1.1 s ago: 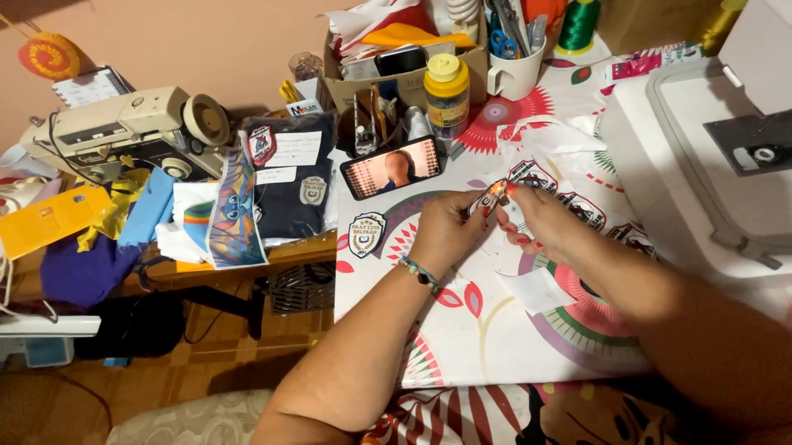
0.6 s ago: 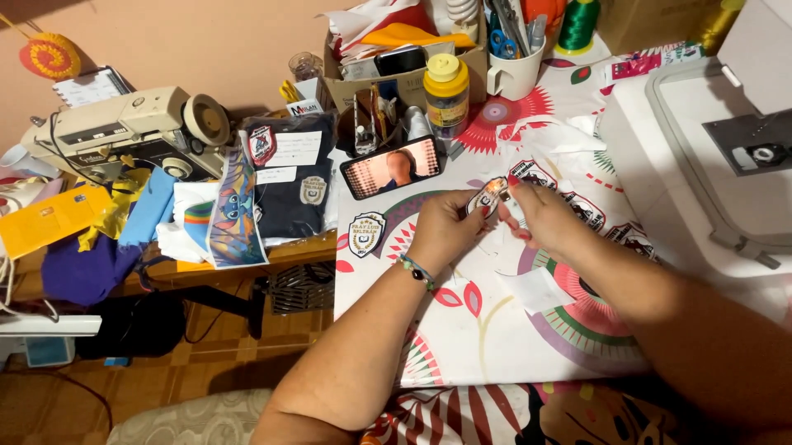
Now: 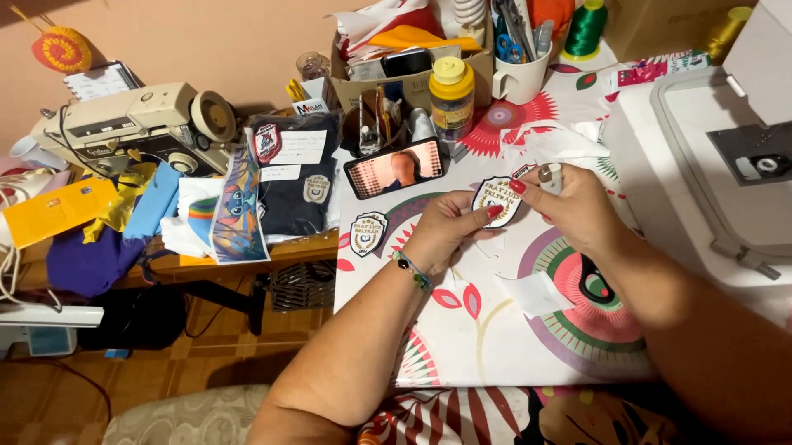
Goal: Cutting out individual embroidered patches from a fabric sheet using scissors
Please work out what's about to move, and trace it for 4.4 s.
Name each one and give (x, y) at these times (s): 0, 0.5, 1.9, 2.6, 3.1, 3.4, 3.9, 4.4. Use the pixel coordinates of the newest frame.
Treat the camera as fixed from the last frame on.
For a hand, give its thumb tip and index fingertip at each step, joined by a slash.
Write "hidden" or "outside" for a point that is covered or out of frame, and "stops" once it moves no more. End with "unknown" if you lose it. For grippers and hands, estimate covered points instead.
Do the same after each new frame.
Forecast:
left hand: (501, 209)/(500, 203) (497, 202)/(496, 200) (510, 231)/(504, 222) (514, 227)/(510, 214) (512, 218)/(506, 208) stops
right hand: (516, 184)/(518, 178) (511, 187)/(511, 187) (516, 178)/(523, 186) (506, 186)/(522, 199) (517, 195)/(522, 195) (524, 202)/(522, 198) stops

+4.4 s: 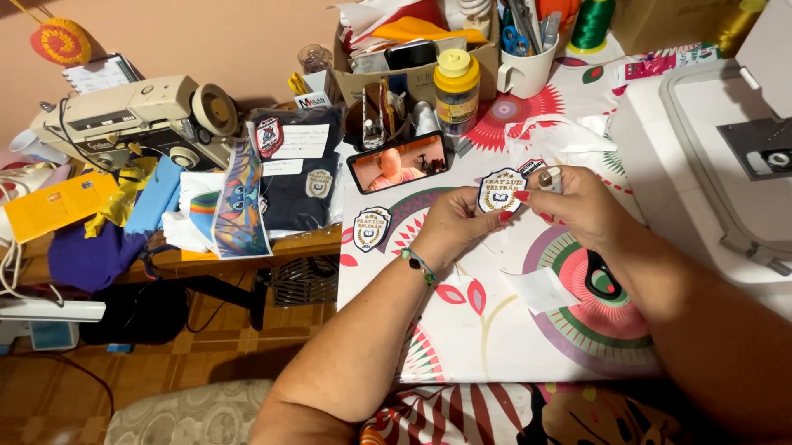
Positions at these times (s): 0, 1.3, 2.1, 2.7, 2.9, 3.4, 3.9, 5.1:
white shield-shaped embroidered patch: (501, 192) (494, 184) (494, 183) (505, 175) (505, 176) (505, 184) (503, 184) (495, 184)
small lighter: (549, 180) (518, 199) (544, 181) (544, 182) (544, 182) (545, 182) (542, 181) (512, 207)
left hand: (513, 213)/(507, 204) (487, 198)/(482, 203) (480, 183)/(488, 193) (508, 204)/(482, 155) (507, 204)/(477, 139) (497, 204)/(490, 174) (494, 196)/(497, 179) (488, 206)/(492, 183)
right hand: (527, 199)/(524, 196) (523, 192)/(519, 219) (524, 197)/(523, 195) (503, 194)/(510, 195) (505, 196)/(508, 196) (513, 198)/(520, 198) (513, 195)/(523, 197) (521, 194)/(503, 222)

